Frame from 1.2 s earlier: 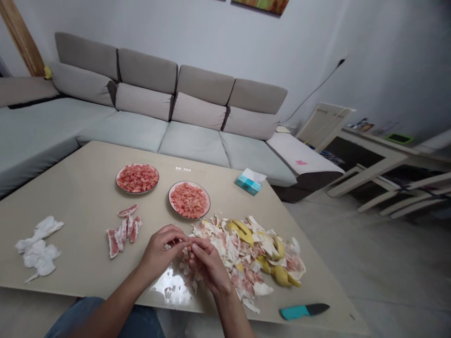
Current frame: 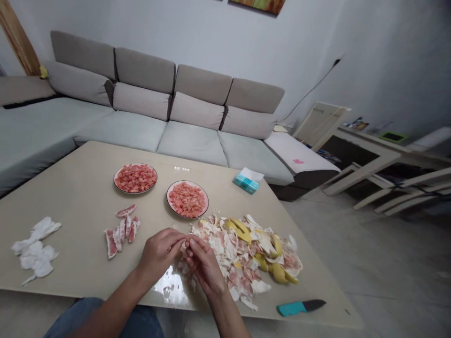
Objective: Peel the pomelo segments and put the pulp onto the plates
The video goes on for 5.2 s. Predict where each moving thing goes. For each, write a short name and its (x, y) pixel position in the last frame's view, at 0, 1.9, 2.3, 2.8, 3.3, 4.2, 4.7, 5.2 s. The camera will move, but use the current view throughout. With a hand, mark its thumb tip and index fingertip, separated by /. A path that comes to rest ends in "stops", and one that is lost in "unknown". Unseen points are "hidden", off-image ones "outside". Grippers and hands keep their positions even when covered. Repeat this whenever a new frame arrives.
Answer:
small piece of pink pomelo pulp: (185, 244) (205, 189) hidden hidden hidden hidden hidden hidden
pink pomelo segment with white membrane: (133, 229) (133, 229) (133, 229) (133, 229) (150, 220) outside outside outside
left hand: (180, 240)/(188, 239) (173, 244)/(177, 248) (178, 254)/(181, 259) (171, 264)/(180, 259) (181, 254)/(183, 245) outside/(160, 322) unknown
right hand: (191, 241)/(187, 236) (202, 187)/(203, 183) (172, 205)/(168, 201) (131, 243)/(130, 227) (150, 221)/(154, 214) outside unknown

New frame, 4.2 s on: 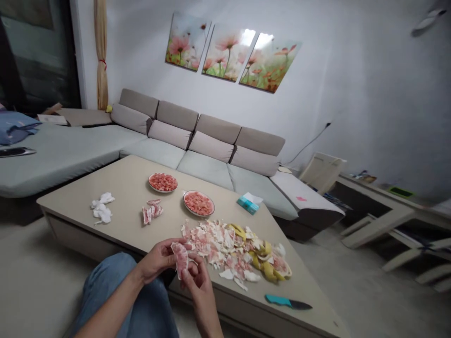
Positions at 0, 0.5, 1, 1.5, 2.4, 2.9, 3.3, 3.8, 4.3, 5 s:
pink pomelo segment with white membrane: (180, 258) (172, 290) (192, 292) (192, 247) (192, 239) (194, 241) (191, 238) (190, 239) (189, 244) (171, 228)
left hand: (179, 256)/(185, 241) (172, 295)/(169, 277) (194, 302)/(192, 286) (196, 242)/(203, 237) (193, 244)/(198, 236) (194, 244)/(200, 242) (191, 239)/(193, 236) (190, 239)/(192, 243) (190, 243)/(191, 249) (172, 221)/(171, 217)
right hand: (185, 268)/(186, 255) (184, 314)/(180, 302) (207, 305)/(195, 298) (202, 248)/(201, 250) (211, 234)/(207, 232) (201, 242)/(195, 240) (203, 234)/(200, 240) (195, 240)/(191, 242) (195, 245)/(194, 249) (202, 238)/(201, 242)

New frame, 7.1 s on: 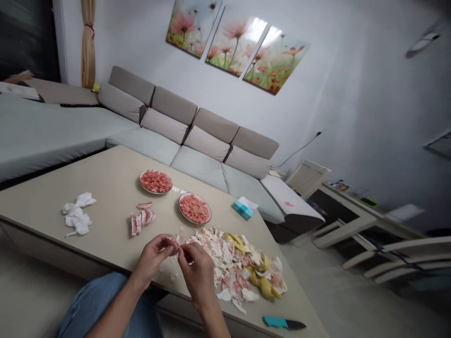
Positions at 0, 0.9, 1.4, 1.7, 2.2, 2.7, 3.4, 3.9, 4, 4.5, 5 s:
pink pomelo segment with white membrane: (174, 246) (172, 247) (173, 248) (173, 249) (175, 251) (174, 255) (172, 249) (173, 251) (173, 252) (170, 251) (167, 253)
left hand: (175, 246)/(174, 240) (170, 241)/(168, 236) (171, 242)/(167, 232) (173, 242)/(169, 233) (176, 248)/(172, 238) (174, 247)/(174, 239) (172, 243)/(170, 235) (174, 246)/(170, 236) (173, 245)/(171, 237) (171, 244)/(169, 240) (169, 243)/(165, 247)
right hand: (182, 249)/(178, 251) (187, 256)/(186, 262) (201, 248)/(199, 247) (197, 246)/(192, 241) (181, 257)/(176, 263) (186, 252)/(184, 259) (179, 257)/(174, 259) (179, 258)/(177, 264) (182, 255)/(179, 261) (201, 254)/(199, 261) (191, 257)/(186, 248)

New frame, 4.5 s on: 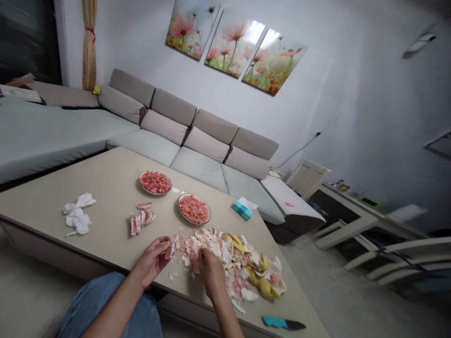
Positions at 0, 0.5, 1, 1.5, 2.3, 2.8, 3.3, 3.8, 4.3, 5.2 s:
pink pomelo segment with white membrane: (169, 250) (166, 252) (175, 252) (175, 256) (171, 253) (177, 256) (178, 255) (174, 247) (176, 250) (180, 262)
left hand: (170, 243)/(169, 239) (168, 243)/(165, 246) (179, 249)/(180, 249) (180, 249)/(178, 254) (175, 244)/(175, 245) (181, 252)/(179, 255) (180, 250)/(181, 254) (180, 251)/(174, 244) (180, 252)/(175, 246) (184, 256)/(185, 247)
right hand: (200, 253)/(198, 260) (190, 257)/(185, 248) (184, 249)/(180, 253) (180, 252)/(179, 260) (194, 250)/(192, 260) (182, 255)/(178, 257) (184, 254)/(182, 260) (195, 255)/(195, 268) (196, 258)/(192, 256) (205, 252)/(204, 269)

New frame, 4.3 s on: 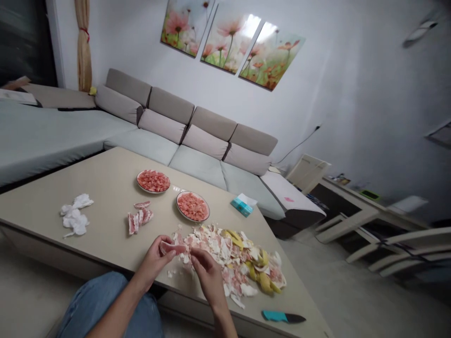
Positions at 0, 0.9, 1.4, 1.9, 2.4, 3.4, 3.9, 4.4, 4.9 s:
pink pomelo segment with white membrane: (173, 248) (177, 260) (175, 261) (177, 263) (176, 265) (167, 250) (169, 254) (171, 257) (172, 257)
left hand: (177, 249)/(173, 244) (181, 254)/(182, 245) (180, 253)/(184, 245) (182, 258)/(185, 252) (180, 257)/(183, 254) (168, 243)/(171, 234) (172, 245)/(175, 238) (173, 248)/(177, 241) (171, 251)/(177, 247)
right hand: (193, 256)/(190, 254) (202, 249)/(201, 266) (193, 258)/(188, 254) (184, 257)/(180, 263) (184, 257)/(183, 267) (209, 258)/(210, 271) (176, 255)/(172, 251) (176, 253)/(174, 257) (180, 255)/(178, 257)

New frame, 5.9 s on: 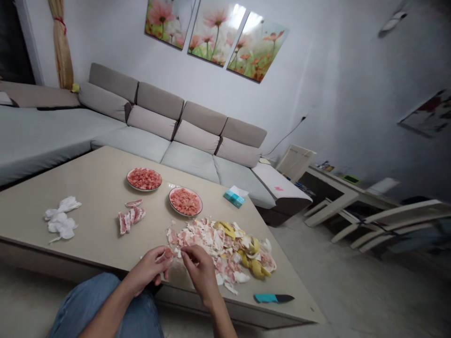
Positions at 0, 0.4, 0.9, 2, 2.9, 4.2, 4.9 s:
left hand: (175, 257)/(174, 259) (175, 259)/(175, 256) (175, 258)/(177, 254) (176, 261)/(177, 260) (174, 256)/(172, 253) (164, 246)/(165, 246) (175, 262)/(170, 248)
right hand: (185, 253)/(180, 252) (177, 254)/(171, 252) (178, 255)/(175, 258) (179, 257)/(179, 262) (183, 261)/(183, 264) (178, 255)/(172, 249) (173, 255)/(174, 263)

